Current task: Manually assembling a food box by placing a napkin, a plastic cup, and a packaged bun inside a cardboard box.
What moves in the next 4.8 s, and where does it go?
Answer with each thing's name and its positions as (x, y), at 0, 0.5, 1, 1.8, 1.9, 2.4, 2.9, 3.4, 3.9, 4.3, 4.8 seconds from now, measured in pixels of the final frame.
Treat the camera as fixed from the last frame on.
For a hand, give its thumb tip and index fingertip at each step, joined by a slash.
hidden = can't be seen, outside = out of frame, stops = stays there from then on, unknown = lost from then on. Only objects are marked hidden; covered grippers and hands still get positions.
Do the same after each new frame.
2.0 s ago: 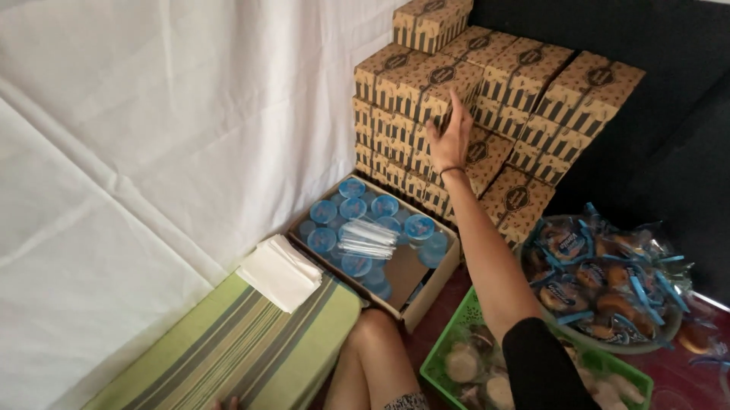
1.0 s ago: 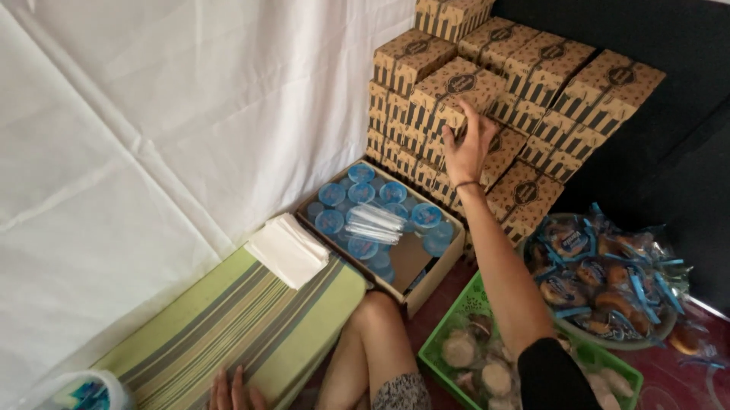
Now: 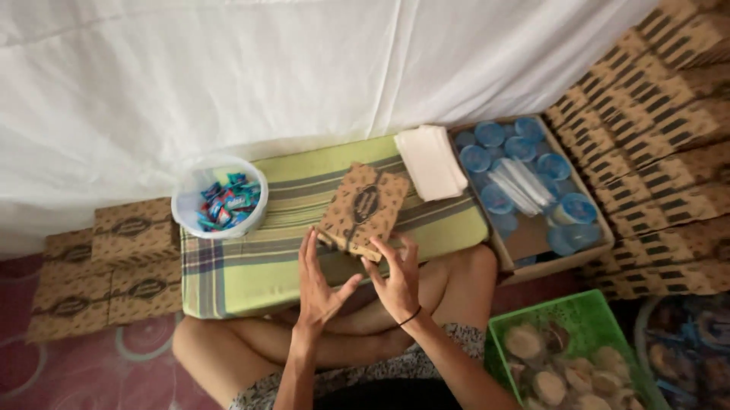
patterned cardboard food box: (365, 211) (337, 222) (338, 239) (319, 232) (315, 226) (315, 229) (314, 231) (315, 231) (315, 231) (300, 234) (314, 233)
left hand: (365, 277)/(316, 231) (362, 274)/(307, 227) (325, 285)/(299, 223) (298, 194)/(284, 182) (299, 198)/(276, 179) (335, 216)/(332, 198) (318, 208)/(329, 204) (320, 208)/(326, 205) (310, 211)/(327, 204) (307, 230)/(305, 215) (316, 284)/(305, 247)
right hand: (362, 260)/(372, 237) (369, 278)/(369, 247) (381, 262)/(403, 212) (376, 269)/(385, 230) (376, 268)/(385, 230) (398, 241)/(395, 226) (356, 203)/(342, 198) (361, 203)/(347, 198) (365, 202)/(347, 199) (369, 200)/(358, 187) (380, 240)/(383, 218)

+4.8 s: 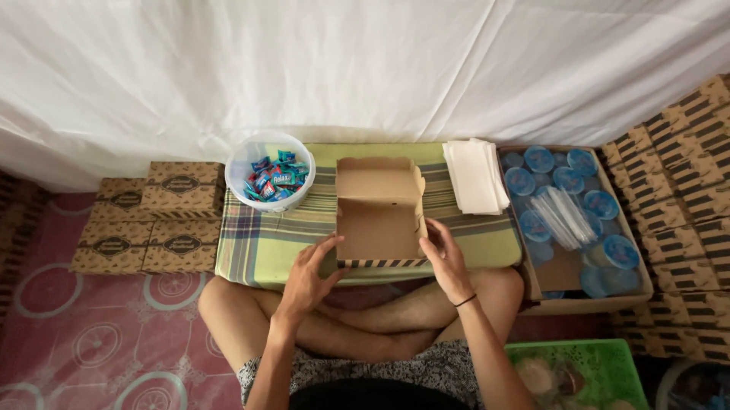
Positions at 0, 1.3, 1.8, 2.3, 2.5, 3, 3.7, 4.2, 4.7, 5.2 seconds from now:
patterned cardboard food box: (380, 216) (375, 201) stops
white paper napkin: (476, 177) (475, 171) (482, 182) (402, 242) (377, 248) (392, 259) (392, 265) stops
left hand: (348, 271)/(345, 233) (351, 271)/(340, 234) (352, 274)/(334, 230) (375, 276)/(340, 223) (368, 261)/(341, 224) (371, 277)/(346, 232) (375, 278)/(344, 232) (376, 283)/(353, 227) (371, 274)/(342, 228) (389, 295)/(346, 224)
right hand: (419, 239)/(424, 219) (473, 192)/(474, 192) (499, 193)/(504, 189) (433, 255)/(436, 246) (407, 271)/(406, 260) (433, 244)/(433, 235) (409, 262)/(423, 236) (404, 263)/(419, 243) (407, 268)/(420, 250) (408, 266)/(423, 253)

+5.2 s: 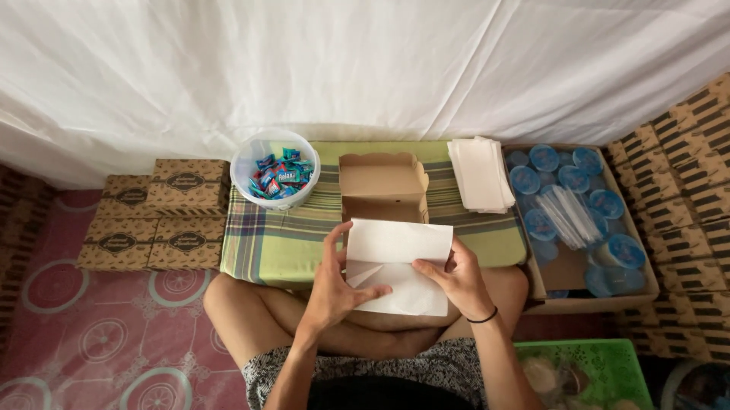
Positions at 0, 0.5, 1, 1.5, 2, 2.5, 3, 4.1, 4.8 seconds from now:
white paper napkin: (398, 265) (399, 264) (388, 248) (386, 216) (383, 219) (385, 227) (384, 224) stops
left hand: (392, 294)/(350, 222) (373, 258)/(350, 226) (363, 243)/(346, 229) (351, 217)/(341, 201) (352, 218)/(343, 196) (349, 214)/(348, 209) (352, 214)/(354, 205) (365, 230)/(365, 239) (361, 235)/(361, 239)
right hand: (412, 265)/(427, 252) (410, 267)/(427, 253) (418, 249)/(429, 225) (418, 210)/(432, 190) (415, 220)/(424, 187) (416, 214)/(418, 189) (416, 205)/(413, 191) (413, 235)/(419, 244) (414, 234)/(416, 239)

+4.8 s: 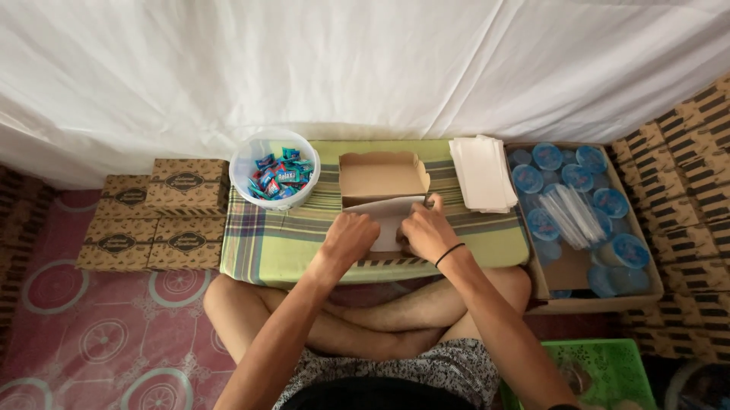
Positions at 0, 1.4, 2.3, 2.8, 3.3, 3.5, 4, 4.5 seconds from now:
left hand: (362, 235)/(362, 240) (364, 238)/(364, 244) (356, 221)/(362, 223) (353, 224)/(359, 224) (354, 241)/(356, 227) (356, 251)/(357, 224) (352, 253)/(358, 221) (352, 235)/(363, 221)
right hand: (415, 234)/(416, 240) (415, 246)/(415, 241) (409, 235)/(405, 224) (408, 232)/(408, 219) (405, 236)/(402, 218) (406, 237)/(403, 218) (407, 250)/(402, 222) (406, 253)/(401, 222)

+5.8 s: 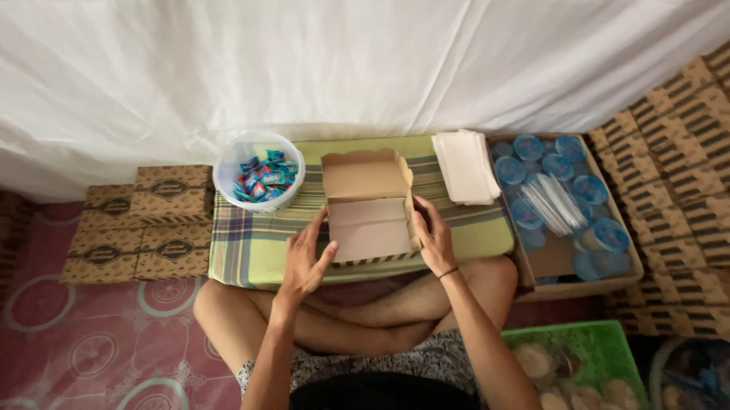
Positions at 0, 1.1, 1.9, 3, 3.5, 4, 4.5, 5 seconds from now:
clear plastic cup with blue lid: (532, 238) (544, 241) (474, 241) (378, 266) (360, 264) (388, 274) stops
left hand: (335, 243)/(324, 208) (337, 242)/(333, 210) (335, 249)/(333, 227) (371, 282)/(342, 232) (365, 269)/(336, 228) (372, 275)/(364, 238) (378, 279)/(374, 262) (389, 298)/(366, 258)
right hand: (415, 215)/(413, 198) (532, 245)/(551, 236) (512, 237)/(499, 241) (402, 273)/(376, 264) (389, 274)/(393, 245) (398, 277)/(378, 264) (395, 274)/(395, 236) (405, 284)/(397, 248)

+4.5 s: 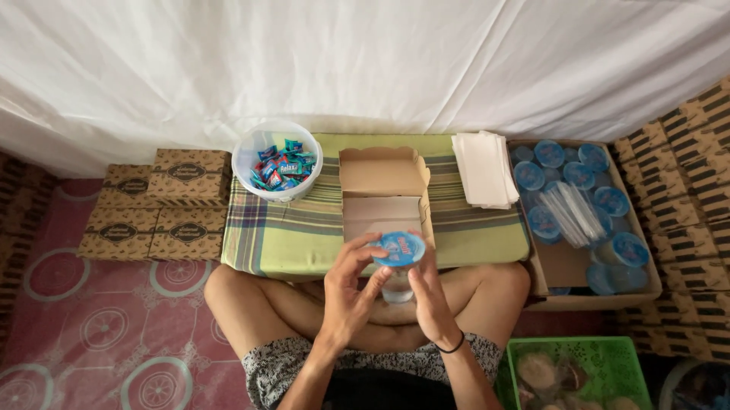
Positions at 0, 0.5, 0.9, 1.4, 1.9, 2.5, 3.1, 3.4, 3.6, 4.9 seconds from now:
clear plastic cup with blue lid: (398, 264) (403, 265) (397, 276) (381, 231) (370, 217) (363, 227) stops
left hand: (393, 272)/(389, 254) (403, 292)/(382, 250) (379, 261)/(381, 247) (375, 205)/(374, 204) (365, 189)/(364, 192) (363, 206)/(356, 206) (361, 207)/(357, 209) (360, 204)/(355, 205) (358, 204)/(355, 205) (334, 216)/(330, 207)
right hand: (410, 268)/(411, 230) (418, 279)/(412, 242) (403, 286)/(416, 235) (377, 242)/(396, 191) (367, 222)/(385, 191) (361, 232)/(375, 205) (359, 232)/(377, 209) (361, 226)/(374, 209) (370, 213)/(375, 209) (552, 225)/(557, 223)

